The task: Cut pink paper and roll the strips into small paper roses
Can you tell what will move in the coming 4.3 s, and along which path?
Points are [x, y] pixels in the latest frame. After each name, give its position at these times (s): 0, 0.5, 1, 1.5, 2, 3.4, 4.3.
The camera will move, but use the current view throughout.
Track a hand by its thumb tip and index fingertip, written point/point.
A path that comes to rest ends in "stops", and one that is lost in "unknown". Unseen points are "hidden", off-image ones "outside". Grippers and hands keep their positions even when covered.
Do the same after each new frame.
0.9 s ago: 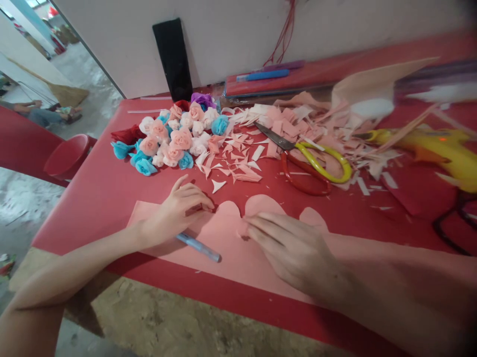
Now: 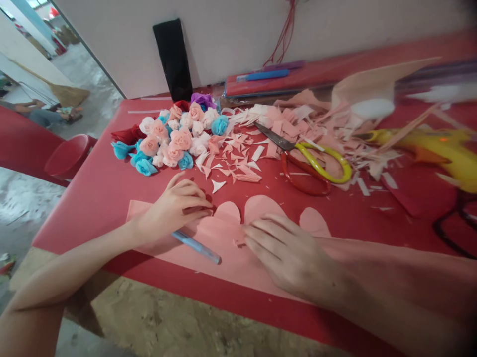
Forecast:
left hand: [209, 211]/[212, 211] [207, 211]/[208, 215] [208, 211]/[207, 213] [206, 210]/[209, 214] [207, 209]/[206, 211] [201, 208]/[204, 214] [200, 212]/[205, 215]
right hand: [263, 241]/[243, 240] [266, 240]/[243, 240] [268, 238]/[243, 239] [267, 241]/[242, 240] [268, 240]/[242, 237] [259, 238]/[240, 230] [262, 237]/[241, 233]

